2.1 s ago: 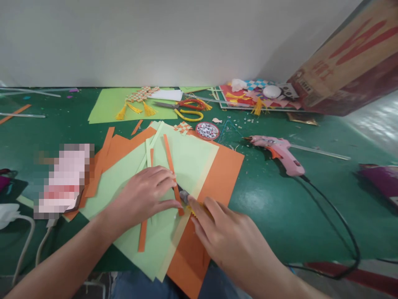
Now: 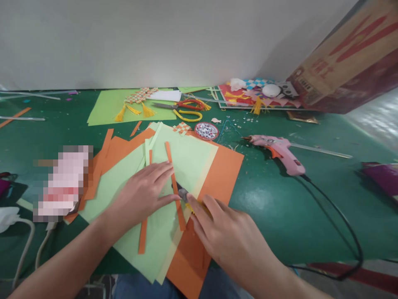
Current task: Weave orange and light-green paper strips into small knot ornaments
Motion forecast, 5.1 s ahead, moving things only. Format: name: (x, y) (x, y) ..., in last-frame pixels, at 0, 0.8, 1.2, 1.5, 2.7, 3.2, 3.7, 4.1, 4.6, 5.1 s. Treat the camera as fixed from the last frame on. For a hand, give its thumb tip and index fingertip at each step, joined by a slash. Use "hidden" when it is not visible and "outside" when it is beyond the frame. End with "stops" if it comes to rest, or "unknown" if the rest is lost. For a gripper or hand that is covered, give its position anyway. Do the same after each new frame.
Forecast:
yellow utility knife: (191, 209) (189, 196) (191, 205) (192, 208) (189, 196) (191, 204) stops
folded orange paper strip: (175, 185) (175, 185) (178, 193) (179, 195) (181, 197) (184, 205) stops
left hand: (181, 197)/(175, 170) (180, 195)/(177, 171) (180, 193)/(178, 178) (181, 196)/(176, 174) (184, 205)/(174, 170) (185, 197)/(177, 171) (184, 195)/(176, 165) (180, 188)/(175, 169) (179, 188)/(176, 173) (184, 198)/(176, 172)
right hand: (201, 215)/(189, 198) (198, 201)/(187, 185) (200, 208)/(188, 191) (201, 213)/(189, 193) (199, 201)/(186, 182) (200, 210)/(188, 193) (200, 207)/(188, 189) (198, 207)/(190, 192) stops

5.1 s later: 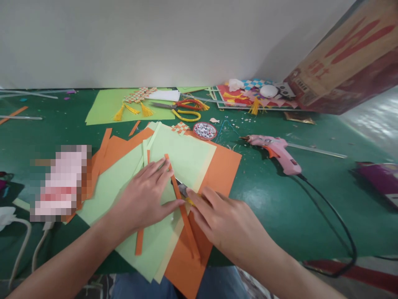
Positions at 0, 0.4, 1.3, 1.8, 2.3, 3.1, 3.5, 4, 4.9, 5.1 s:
yellow utility knife: (191, 203) (191, 202) (189, 198) (186, 189) (186, 193) (188, 195) (186, 188) (185, 180) (184, 173) (197, 163)
folded orange paper strip: (182, 206) (182, 206) (181, 205) (181, 206) (179, 213) (180, 218) (179, 219) (179, 220) stops
left hand: (182, 198)/(174, 172) (180, 202)/(175, 172) (182, 204)/(174, 173) (183, 207)/(174, 173) (180, 197)/(177, 177) (179, 191)/(174, 175) (175, 189)/(174, 179) (174, 189)/(176, 176) (173, 191)/(174, 177) (177, 191)/(173, 177)
right hand: (196, 206)/(188, 191) (195, 207)/(189, 192) (193, 198)/(187, 186) (193, 193)/(184, 178) (193, 196)/(184, 180) (196, 198)/(186, 184) (193, 192)/(184, 177) (191, 184)/(183, 171) (188, 176)/(184, 165) (199, 167)/(194, 153)

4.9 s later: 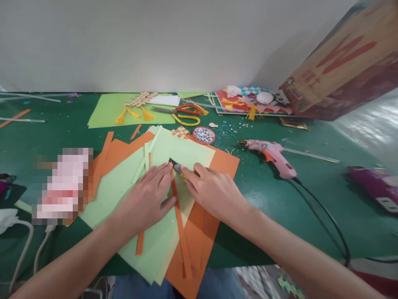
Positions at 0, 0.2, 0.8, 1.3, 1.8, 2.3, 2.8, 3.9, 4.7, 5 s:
yellow utility knife: (185, 176) (197, 166) (210, 175) stops
folded orange paper strip: (179, 219) (180, 218) (176, 210) (165, 170) (164, 166) (155, 159) stops
folded light-green paper strip: (147, 161) (147, 161) (146, 189) (143, 188) (137, 186) (139, 189) (131, 183) (138, 167) (171, 176) (169, 174)
small orange and green woven paper knot: (179, 133) (179, 133) (179, 133) (179, 133) (179, 133) (174, 134) (178, 134) (160, 141) stops
left hand: (174, 193)/(175, 180) (178, 194)/(174, 180) (144, 167)/(148, 158) (141, 172)/(146, 164) (142, 167)/(147, 157) (150, 171)/(152, 161) (142, 160)/(141, 154) (136, 144)/(128, 139) (173, 163)/(166, 157) (168, 175)/(171, 175)
right hand: (189, 179)/(184, 168) (199, 170)/(194, 157) (166, 223)/(163, 193) (160, 168)/(154, 156) (164, 164)/(157, 155) (178, 132)/(172, 131) (177, 130)/(175, 131) (156, 172)/(144, 162) (187, 142)/(183, 145) (193, 143)/(189, 149)

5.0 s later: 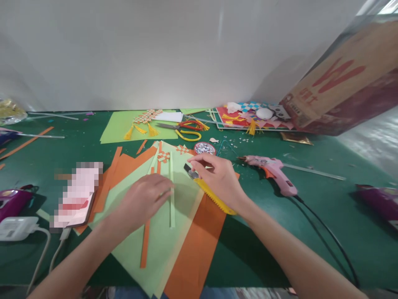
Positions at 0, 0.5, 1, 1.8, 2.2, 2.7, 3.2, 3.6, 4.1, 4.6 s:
yellow utility knife: (210, 193) (210, 193) (210, 193) (213, 212) (213, 216) (223, 235) (219, 235) (217, 237) stops
folded light-green paper strip: (172, 189) (172, 186) (173, 184) (173, 181) stops
left hand: (171, 190)/(174, 190) (170, 202)/(178, 193) (170, 204)/(177, 204) (169, 211)/(180, 210) (170, 214)/(178, 212) (171, 214)/(181, 209) (169, 213)/(179, 211) (170, 216)/(181, 216) (173, 219)/(182, 216) (173, 219)/(182, 217)
right hand: (193, 162)/(190, 167) (182, 231)/(175, 231) (207, 200)/(197, 197) (223, 218)/(208, 208) (224, 224)/(211, 215) (238, 241)/(220, 236) (234, 243)/(217, 235) (230, 250)/(213, 236) (229, 253)/(212, 238) (227, 250)/(213, 234)

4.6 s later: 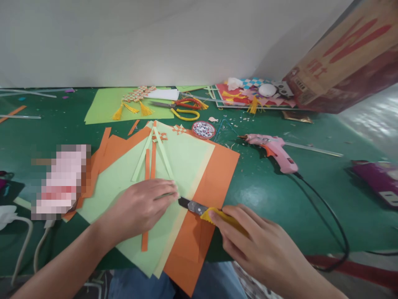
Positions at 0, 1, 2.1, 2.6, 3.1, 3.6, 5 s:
yellow utility knife: (215, 216) (220, 216) (217, 214) (219, 215) (215, 212) (213, 210) (217, 207)
left hand: (168, 200)/(178, 198) (171, 197)/(176, 194) (169, 197)/(176, 193) (168, 195)/(176, 192) (169, 196)/(176, 192) (164, 194)/(177, 195) (162, 194)/(176, 196)
right hand: (226, 228)/(210, 212) (235, 228)/(217, 216) (231, 224)/(215, 215) (234, 225)/(217, 214) (230, 223)/(214, 213) (226, 220)/(210, 211) (227, 219)/(211, 206)

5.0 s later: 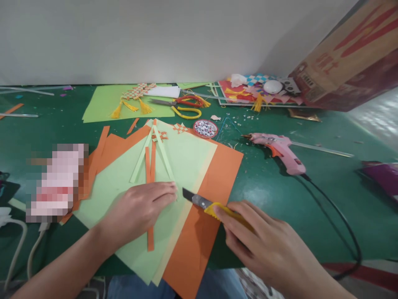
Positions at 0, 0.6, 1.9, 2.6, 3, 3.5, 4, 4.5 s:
yellow utility knife: (220, 211) (222, 213) (215, 213) (214, 211) (213, 211) (214, 211) (213, 210) (211, 215)
left hand: (161, 196)/(176, 198) (178, 200)/(178, 194) (175, 202)/(179, 200) (174, 201)/(179, 197) (172, 195)/(178, 188) stops
right hand: (230, 224)/(213, 210) (235, 225)/(217, 212) (223, 227)/(208, 212) (222, 224)/(208, 210) (222, 224)/(208, 210) (221, 224)/(207, 209) (221, 224)/(207, 207) (231, 237)/(205, 214)

